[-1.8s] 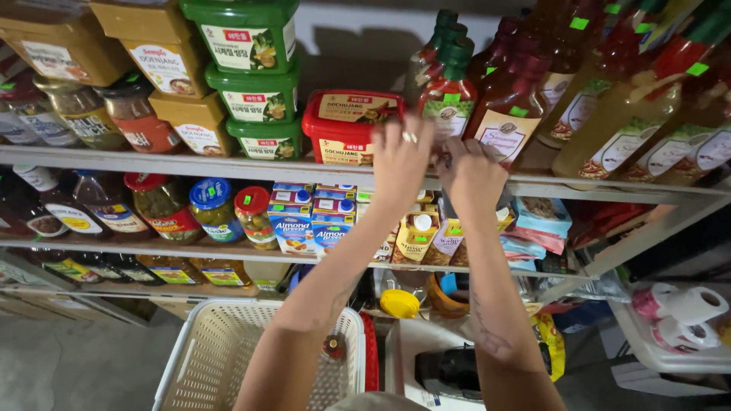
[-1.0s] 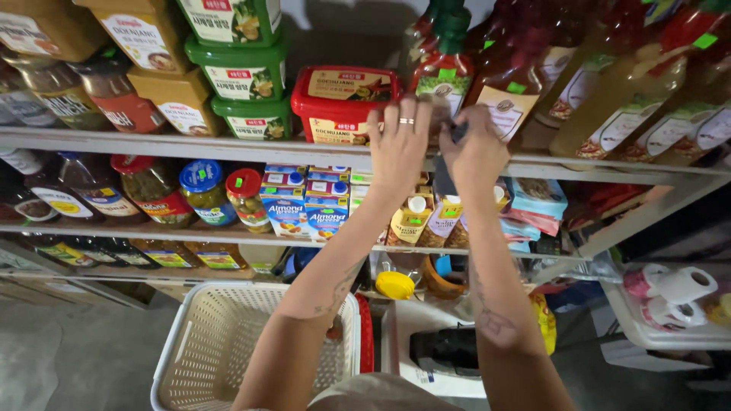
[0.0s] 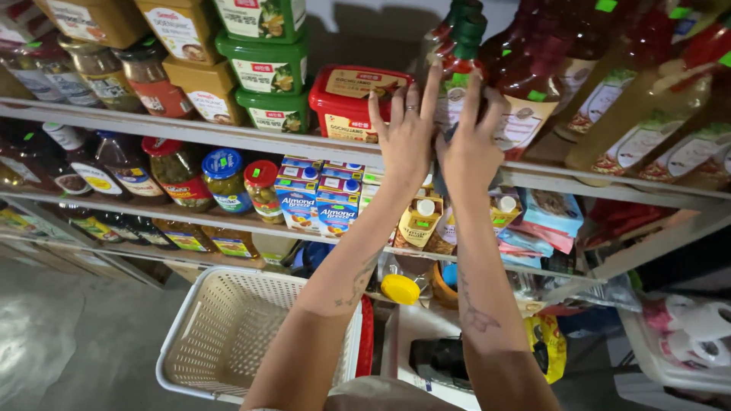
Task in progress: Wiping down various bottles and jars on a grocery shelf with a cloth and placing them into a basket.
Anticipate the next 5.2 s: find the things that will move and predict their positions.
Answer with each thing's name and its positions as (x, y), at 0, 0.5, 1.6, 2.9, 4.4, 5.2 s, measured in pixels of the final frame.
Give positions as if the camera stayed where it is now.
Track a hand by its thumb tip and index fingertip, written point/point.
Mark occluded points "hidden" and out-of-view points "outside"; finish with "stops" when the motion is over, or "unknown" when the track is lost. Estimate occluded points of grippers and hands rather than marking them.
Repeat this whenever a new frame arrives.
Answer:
dark gray cloth: (442, 174) (443, 165) (451, 192) (336, 313) (258, 259) (280, 282)
green-capped vinegar bottle: hidden hidden hidden hidden (238, 244) (180, 259)
left hand: (422, 112)/(432, 65) (428, 114)/(435, 64) (427, 110)/(453, 62) (348, 295)/(347, 282) (267, 262)/(280, 256) (233, 241)/(209, 224)
right hand: (443, 131)/(473, 76) (443, 128)/(473, 104) (461, 150)/(465, 121) (332, 287)/(330, 282) (236, 268)/(264, 217) (260, 287)/(281, 237)

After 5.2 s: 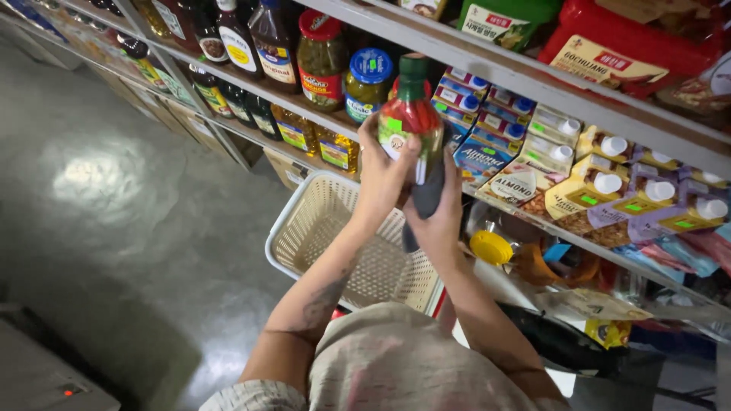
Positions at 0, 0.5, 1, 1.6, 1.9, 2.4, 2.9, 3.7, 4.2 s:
dark gray cloth: (427, 194) (439, 180) (524, 224) (509, 207) (528, 193) (556, 212) (520, 249) (570, 184) (558, 200)
green-capped vinegar bottle: (408, 128) (433, 169) (495, 208) (524, 205) (530, 196) (532, 192) (530, 185) (514, 217) (524, 196)
left hand: (416, 132)/(379, 106) (433, 133)/(449, 147) (499, 190)/(487, 178) (476, 176)/(516, 193) (487, 183)/(519, 178) (516, 194)/(511, 169) (516, 190)/(517, 166) (523, 198)/(533, 213) (519, 165)/(524, 179)
right hand: (402, 192)/(447, 145) (449, 155)/(472, 117) (526, 187)/(534, 191) (482, 207)/(503, 178) (476, 229)/(486, 191) (577, 198)/(588, 176) (540, 223)/(549, 210) (576, 169)/(632, 183) (567, 199)/(592, 171)

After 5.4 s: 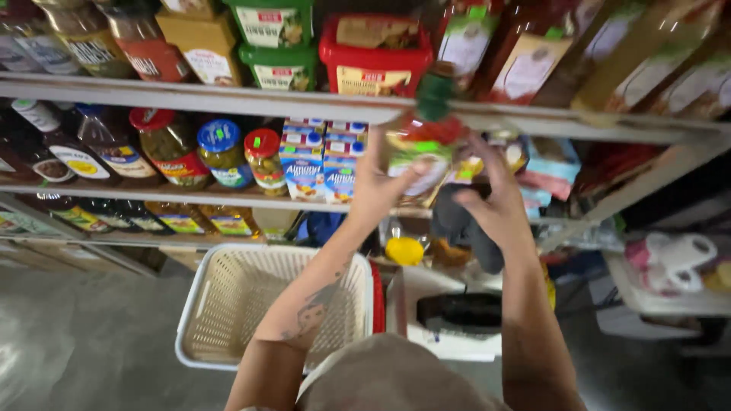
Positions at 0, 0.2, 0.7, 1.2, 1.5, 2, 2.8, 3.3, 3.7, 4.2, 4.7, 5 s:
dark gray cloth: (463, 223) (502, 185) (502, 119) (485, 133) (485, 132) (480, 138) (484, 145) (479, 135) (545, 87) (564, 90) (498, 267) (391, 317)
green-capped vinegar bottle: (423, 143) (526, 90) (500, 37) (493, 33) (495, 30) (491, 32) (493, 32) (497, 23) (495, 27) (495, 27) hidden hidden
red-capped dark vinegar bottle: (531, 55) (531, 55) (531, 55) (531, 55) (531, 55) (531, 55) (531, 55) (531, 55) (531, 55) (572, 13) (446, 215) (338, 289)
left hand: (434, 169)/(405, 124) (512, 143)/(491, 62) (473, 72)/(454, 16) (467, 65)/(447, 20) (454, 84)/(444, 29) (444, 74)/(439, 33) (457, 88)/(448, 12) (434, 65)/(447, 6) (448, 66)/(492, 15) (531, 65)/(557, 21) (445, 248)/(445, 202) (350, 298)/(345, 276)
right hand: (460, 201)/(469, 138) (485, 142)/(522, 91) (477, 80)/(510, 55) (465, 94)/(497, 94) (464, 97)/(494, 100) (460, 90)/(496, 101) (471, 82)/(521, 41) (475, 77)/(519, 41) (560, 22)/outside (586, 14)/outside (489, 238)/(494, 205) (353, 296)/(360, 277)

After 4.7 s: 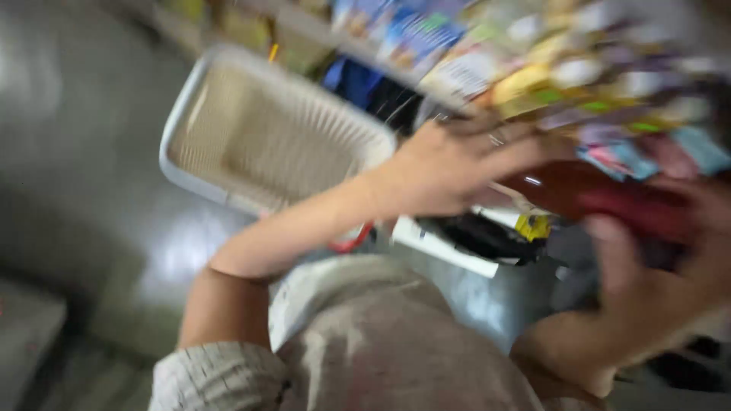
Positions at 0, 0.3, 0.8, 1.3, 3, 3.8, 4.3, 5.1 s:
dark gray cloth: (583, 268) (395, 227) (369, 229) (366, 211) (683, 296) (360, 201) (366, 207) outside
red-capped dark vinegar bottle: (583, 194) (349, 177) (340, 197) hidden hidden hidden hidden hidden
red-capped dark vinegar bottle: hidden hidden hidden hidden (683, 198) (327, 178) hidden hidden
left hand: (513, 204)/(565, 155) (357, 187)/(360, 162) (351, 204)/(350, 209) (333, 211)/(338, 209) (636, 259)/(707, 149) (349, 184)/(347, 173) (359, 199)/(365, 185) outside
right hand: (594, 228)/(633, 190) (363, 190)/(377, 173) (354, 195)/(361, 201) (360, 186)/(365, 186) (706, 212)/(725, 173) (343, 171)/(345, 171) (366, 181)/(362, 176) outside

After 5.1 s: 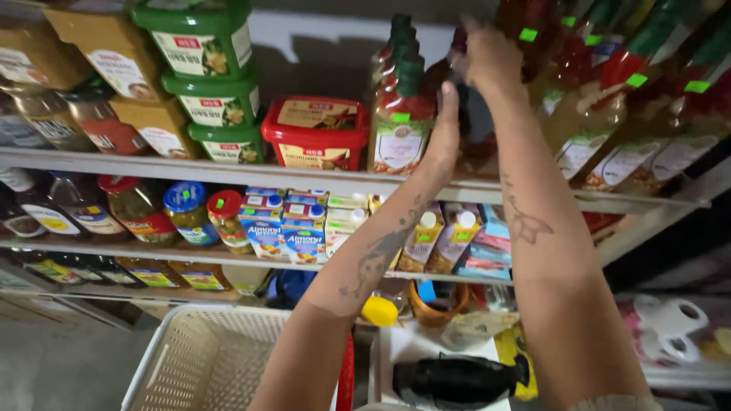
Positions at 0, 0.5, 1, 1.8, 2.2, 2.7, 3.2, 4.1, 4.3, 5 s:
dark gray cloth: (474, 114) (482, 155) (382, 375) (348, 357) (343, 399) (456, 254) (476, 127) (492, 128) (479, 169) (448, 179)
green-capped vinegar bottle: (400, 128) (400, 128) (400, 128) (400, 128) (400, 128) (400, 128) (400, 128) (400, 128) (436, 122) (426, 127)
red-capped dark vinegar bottle: (459, 86) (470, 128) (379, 330) (315, 368) (316, 374) (318, 384) stops
left hand: (446, 91)/(447, 85) (466, 142)/(461, 115) (375, 347)/(373, 304) (318, 367)/(320, 362) (304, 363)/(308, 363) (357, 177)/(364, 173) (436, 16)/(412, 18) (419, 32)/(405, 11) (433, 138)/(414, 89) (412, 140)/(399, 92)
right hand: (458, 58)/(466, 16) (485, 83)/(502, 81) (367, 339)/(378, 310) (321, 360)/(316, 353) (327, 368)/(320, 364) (453, 209)/(457, 206) (477, 51)/(460, 56) (494, 73)/(505, 47) (453, 141)/(472, 92) (426, 152)/(462, 108)

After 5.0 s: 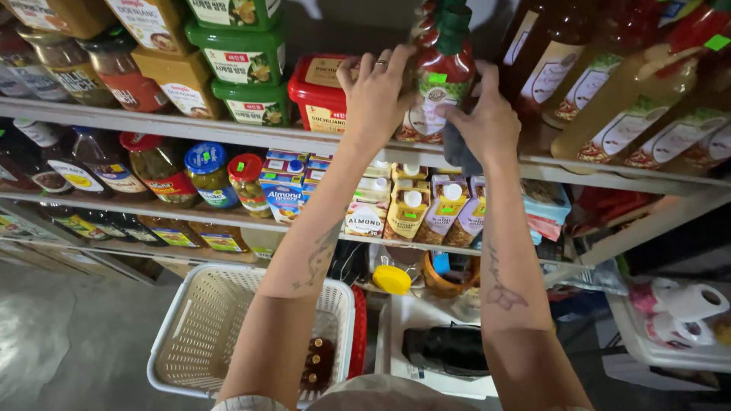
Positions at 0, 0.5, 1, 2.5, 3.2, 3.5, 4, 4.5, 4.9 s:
dark gray cloth: (459, 148) (458, 149) (527, 134) hidden hidden (429, 235) (341, 307) (331, 306) (331, 299)
green-capped vinegar bottle: (437, 89) (442, 87) (457, 96) (457, 96) (457, 96) hidden hidden hidden hidden
red-capped dark vinegar bottle: hidden hidden hidden hidden hidden (421, 242) (337, 317) (328, 316) (322, 319)
left hand: (422, 103)/(409, 49) (417, 107)/(409, 51) (496, 171)/(505, 159) (500, 134)/(491, 138) (503, 135)/(512, 125) (412, 243)/(392, 202) (343, 317)/(340, 306) (332, 315)/(331, 316) (323, 322)/(314, 307)
right hand: (437, 117)/(480, 67) (434, 121)/(480, 84) (530, 115)/(527, 121) (480, 112)/(483, 109) (489, 139)/(482, 134) (420, 263)/(415, 225) (347, 308)/(342, 300) (336, 311)/(337, 300) (347, 304)/(346, 295)

